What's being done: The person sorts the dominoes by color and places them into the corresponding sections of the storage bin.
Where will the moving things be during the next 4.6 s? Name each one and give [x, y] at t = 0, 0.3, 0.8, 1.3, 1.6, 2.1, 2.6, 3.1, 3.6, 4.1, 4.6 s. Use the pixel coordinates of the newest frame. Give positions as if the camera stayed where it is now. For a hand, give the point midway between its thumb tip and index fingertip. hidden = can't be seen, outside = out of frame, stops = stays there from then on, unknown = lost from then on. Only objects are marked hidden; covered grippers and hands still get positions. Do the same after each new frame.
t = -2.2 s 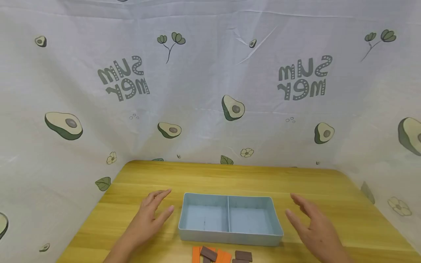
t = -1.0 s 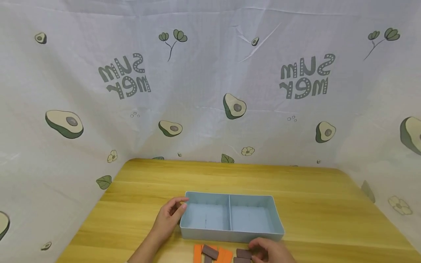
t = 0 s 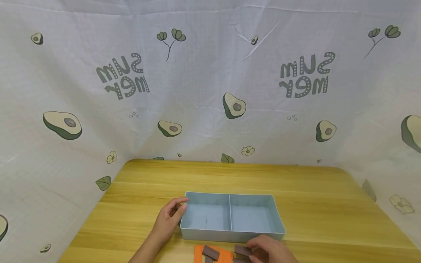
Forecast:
brown domino: [243, 251] [240, 244] [224, 218] [205, 198] [201, 196] [199, 207] [194, 208] stops
right hand: [255, 255] [253, 249] [236, 222] [217, 198] [210, 197] [207, 207] [205, 211] [203, 207] [209, 201] [235, 216] [253, 253]

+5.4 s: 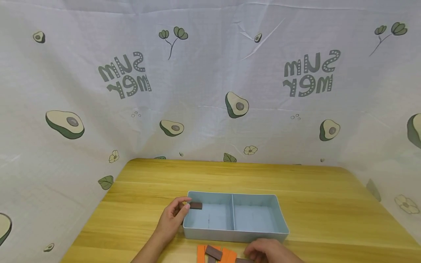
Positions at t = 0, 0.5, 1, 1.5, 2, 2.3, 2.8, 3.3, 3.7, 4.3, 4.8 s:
brown domino: [244, 261] [243, 257] [234, 237] [222, 214] [206, 205] [198, 205] [198, 212] [195, 212] stops
right hand: outside [255, 256] [247, 237] [235, 214] [217, 205] [209, 205] [207, 211] [206, 208] [205, 205] [212, 210] [221, 253]

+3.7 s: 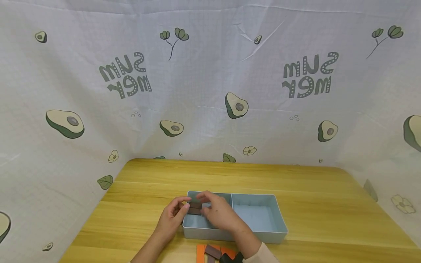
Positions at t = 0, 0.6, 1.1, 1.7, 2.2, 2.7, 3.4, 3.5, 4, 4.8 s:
brown domino: [213, 252] [213, 252] [213, 252] [213, 251] [212, 252] [205, 251] [201, 218] [201, 211] [204, 190] [199, 217]
right hand: [205, 205] [212, 209] [221, 252] [219, 258] [221, 258] [214, 254] [211, 216] [212, 210] [216, 189] [207, 215]

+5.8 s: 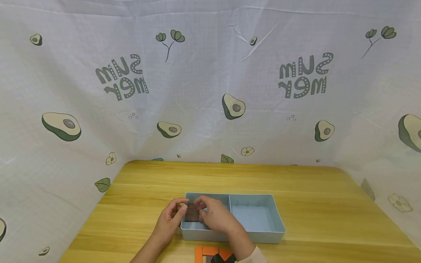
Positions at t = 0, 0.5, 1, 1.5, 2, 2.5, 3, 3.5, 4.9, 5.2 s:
brown domino: [209, 260] [209, 260] [209, 260] [209, 260] [209, 261] hidden hidden hidden [203, 190] [200, 201]
right hand: [204, 210] [209, 205] [217, 258] outside outside outside outside outside [215, 190] [210, 201]

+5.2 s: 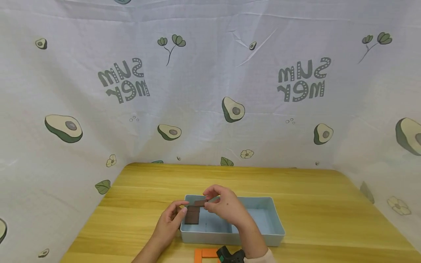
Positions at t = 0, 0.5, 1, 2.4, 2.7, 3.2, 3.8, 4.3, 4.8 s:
brown domino: [200, 203] [195, 225] [193, 227] stops
right hand: [209, 203] [205, 221] [204, 224] [213, 216] [227, 227] [239, 261] outside outside outside

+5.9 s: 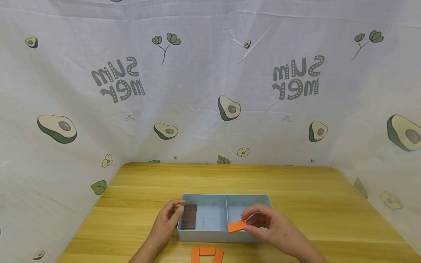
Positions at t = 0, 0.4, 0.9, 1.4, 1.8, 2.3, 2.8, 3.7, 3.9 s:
orange domino: [237, 226] [246, 204] [248, 190] [241, 200] [238, 210] [235, 212] [233, 211] [231, 207] [231, 207]
right hand: [252, 225] [260, 205] [261, 189] [254, 200] [248, 210] [249, 213] [245, 214] [239, 208] [238, 206]

